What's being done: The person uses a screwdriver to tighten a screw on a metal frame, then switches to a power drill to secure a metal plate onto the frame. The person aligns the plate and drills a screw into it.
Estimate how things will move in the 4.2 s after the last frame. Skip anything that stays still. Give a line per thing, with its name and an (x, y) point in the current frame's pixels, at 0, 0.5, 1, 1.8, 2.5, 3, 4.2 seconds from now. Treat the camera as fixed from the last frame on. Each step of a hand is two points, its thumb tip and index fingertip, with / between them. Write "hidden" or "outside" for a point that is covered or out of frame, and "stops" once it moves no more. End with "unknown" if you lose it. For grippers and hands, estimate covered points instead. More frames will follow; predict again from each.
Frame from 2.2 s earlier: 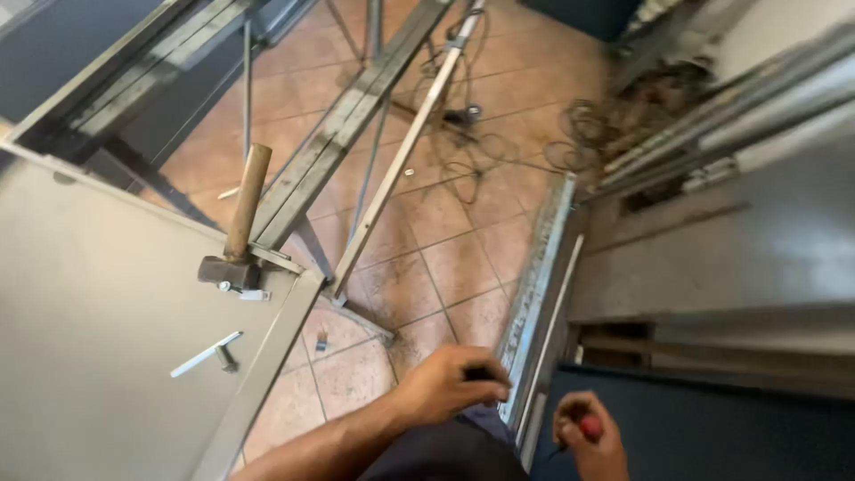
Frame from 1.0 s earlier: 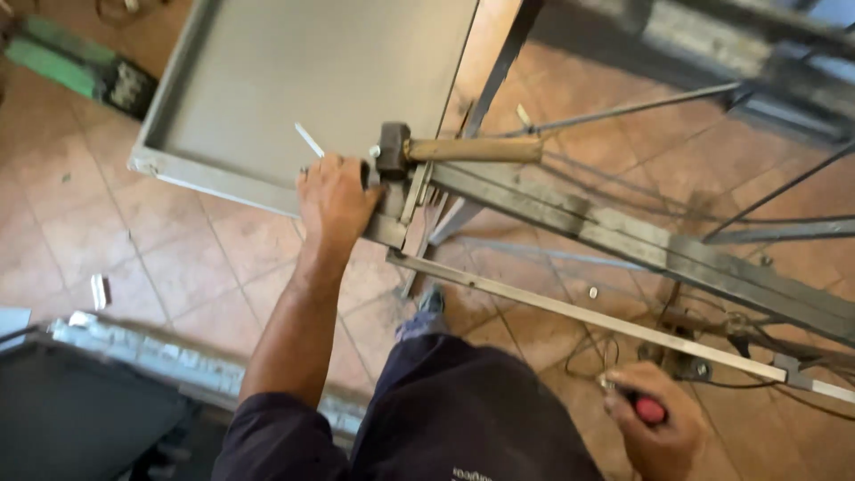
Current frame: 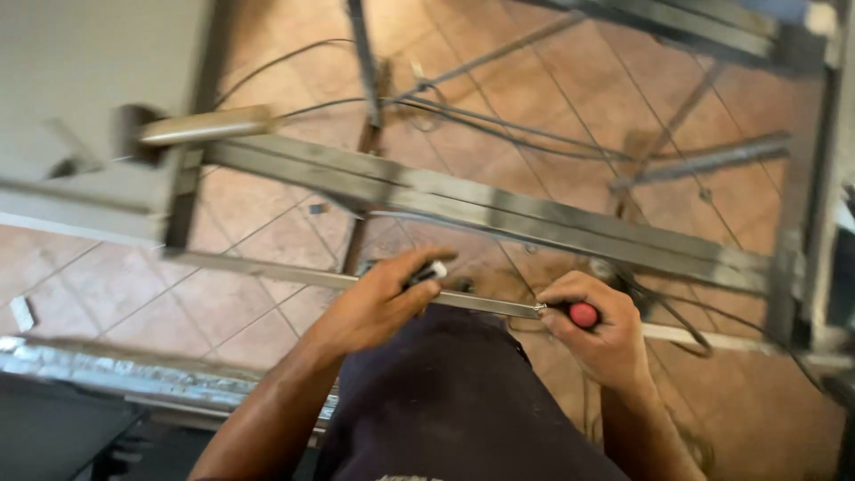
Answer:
red and black screwdriver: (578, 314) (728, 329) (661, 282) (652, 282) (653, 273) (717, 233) (624, 188)
small metal insert with white plastic end: (429, 274) (558, 279) (614, 247) (627, 241) (617, 238) (561, 204) (557, 186)
small silver screw: (540, 309) (683, 313) (626, 282) (613, 280) (616, 262) hidden hidden
left hand: (437, 284)/(457, 253) (515, 295)/(537, 289) (581, 284)/(591, 264) (607, 276)/(602, 263) (602, 280)/(602, 255) (544, 229)/(542, 212) (545, 208)/(541, 195)
right hand: (537, 312)/(540, 299) (685, 314)/(687, 304) (626, 285)/(624, 276) (613, 287)/(612, 271) (615, 271)/(611, 253) (740, 232)/(721, 223) (628, 191)/(641, 181)

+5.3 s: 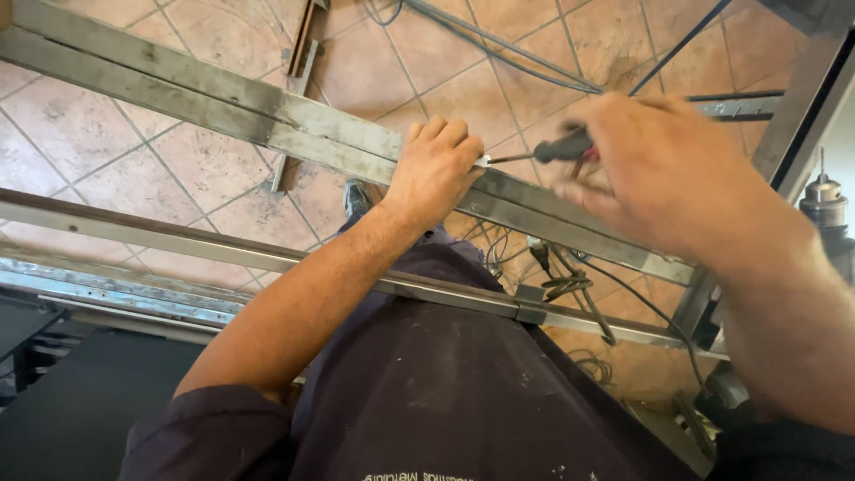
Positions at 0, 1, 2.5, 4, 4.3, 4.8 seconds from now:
red and black screwdriver: (554, 151) (557, 141) (535, 171) (569, 155) (553, 145) (550, 141)
small metal insert with white plastic end: (481, 160) (480, 159) (431, 265) (473, 158) stops
left hand: (481, 176)/(470, 159) (480, 176)/(468, 157) (429, 263)/(422, 266) (476, 171)/(458, 158) stops
right hand: (549, 194)/(561, 131) (560, 144)/(620, 128) (545, 141)/(559, 130) (584, 162)/(613, 133) (561, 150)/(592, 119) (562, 162)/(574, 127)

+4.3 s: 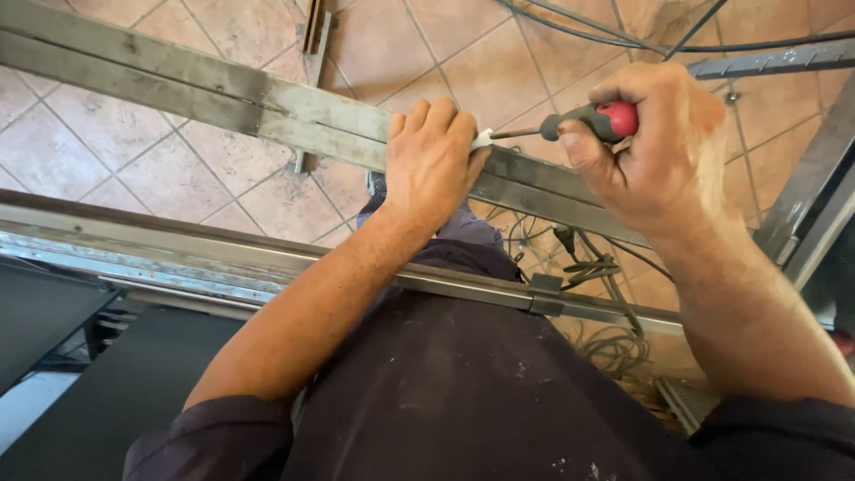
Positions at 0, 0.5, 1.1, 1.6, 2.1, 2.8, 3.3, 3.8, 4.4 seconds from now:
red and black screwdriver: (561, 127) (561, 121) (541, 113) (544, 124) (568, 83) (579, 154) (581, 144) (587, 153) (587, 253)
small metal insert with white plastic end: (481, 139) (482, 139) (477, 143) (480, 145) (481, 140) (448, 253) (444, 257) stops
left hand: (485, 151)/(462, 140) (484, 150)/(462, 141) (478, 158)/(459, 148) (480, 160)/(459, 151) (482, 157)/(462, 143) (448, 255)/(448, 254) (444, 259)/(443, 256) (440, 263)/(440, 243) (437, 263)/(438, 249)
right hand: (568, 134)/(609, 93) (575, 144)/(589, 103) (563, 106)/(617, 71) (572, 152)/(597, 109) (568, 95)/(633, 89) (642, 164)/(625, 139) (645, 148)/(630, 131) (598, 178)/(576, 139) (572, 275)/(589, 251)

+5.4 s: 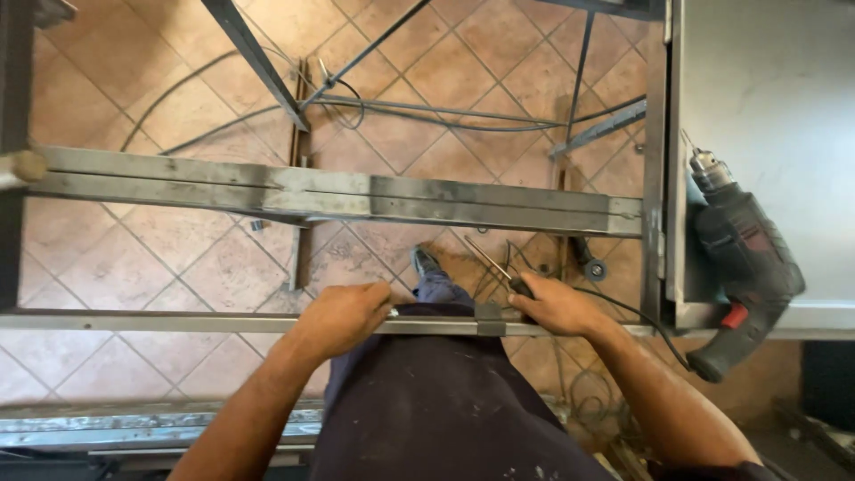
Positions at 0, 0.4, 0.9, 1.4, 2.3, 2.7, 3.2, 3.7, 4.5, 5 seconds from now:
red and black screwdriver: (513, 282) (511, 288) (471, 262) (437, 251) (423, 251) (416, 251) (392, 258) (397, 257) (406, 255) (402, 268)
left hand: (389, 311)/(382, 305) (382, 312)/(379, 303) (374, 315)/(383, 310) (375, 317)/(380, 315) (376, 317)/(378, 314) (374, 319)/(377, 317) (374, 321)/(380, 318) (355, 311)/(357, 322) (364, 312)/(364, 322) (370, 321)/(369, 325)
right hand: (506, 300)/(521, 300) (505, 306)/(520, 305) (490, 275)/(476, 264) (450, 250)/(432, 241) (438, 248)/(420, 242) (436, 245)/(408, 243) (395, 229)/(387, 251) (400, 228)/(391, 255) (413, 259)/(423, 258) (409, 262)/(410, 245)

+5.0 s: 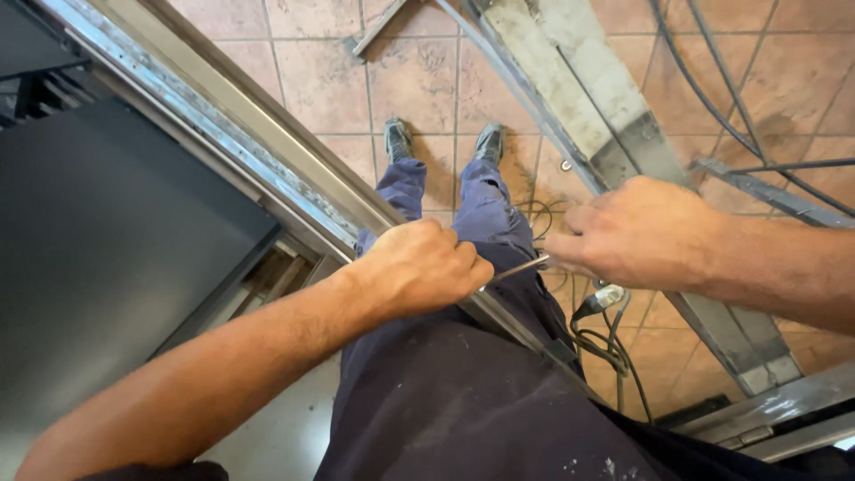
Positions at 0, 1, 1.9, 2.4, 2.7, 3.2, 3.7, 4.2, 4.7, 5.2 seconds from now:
red and black screwdriver: (548, 258) (546, 256) (536, 265) (532, 261) (522, 261) (592, 283) (606, 314) (595, 315) (533, 265) (539, 256)
left hand: (462, 269)/(458, 274) (465, 269)/(466, 273) (464, 269)/(469, 273) (465, 269)/(469, 271) (466, 268)/(469, 269) (518, 297)/(484, 272) (524, 303)/(496, 270) (522, 302)/(498, 276) (486, 279)/(476, 263) (494, 283)/(476, 269)
right hand: (563, 263)/(583, 245) (552, 266)/(563, 261) (554, 252)/(555, 246) (532, 257)/(547, 251) (528, 270)/(555, 262) (589, 301)/(602, 287) (589, 326)/(607, 334) (580, 321)/(595, 332) (520, 277)/(494, 266) (525, 275)/(500, 250)

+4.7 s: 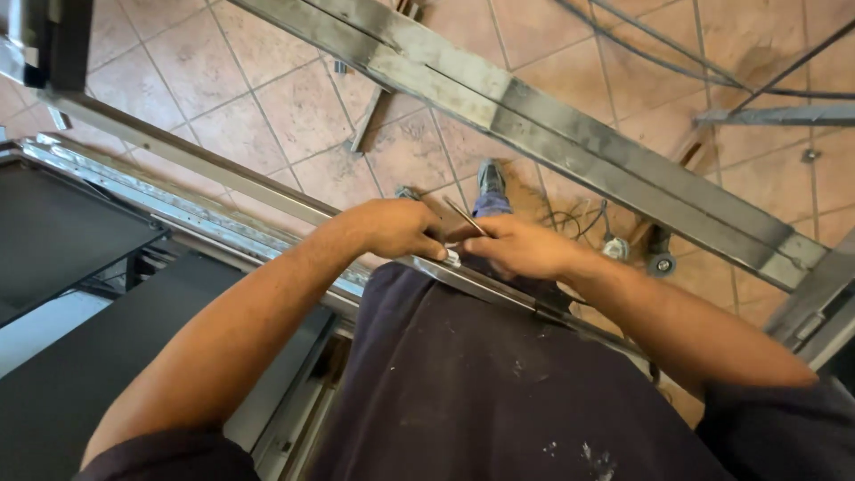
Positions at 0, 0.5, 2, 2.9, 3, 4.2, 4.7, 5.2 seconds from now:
red and black screwdriver: (478, 228) (485, 223) (539, 193) (571, 139) (587, 135) hidden (596, 144) (596, 144)
small metal insert with white plastic end: (452, 257) (453, 258) hidden hidden hidden (422, 264) (457, 254) (453, 254)
wooden-handled hammer: hidden hidden hidden hidden hidden outside (567, 266) (536, 252)
left hand: (444, 254)/(442, 248) (447, 252)/(438, 250) (497, 270)/(466, 249) (464, 260)/(454, 261) (464, 258)/(455, 257) (407, 258)/(412, 252) (451, 300)/(444, 247) (441, 269)/(434, 246)
right hand: (470, 241)/(449, 241) (476, 240)/(455, 230) (515, 202)/(492, 196) (571, 154)/(565, 128) (569, 150)/(566, 129) (108, 31)/outside (526, 219)/(528, 242) (487, 217)/(509, 255)

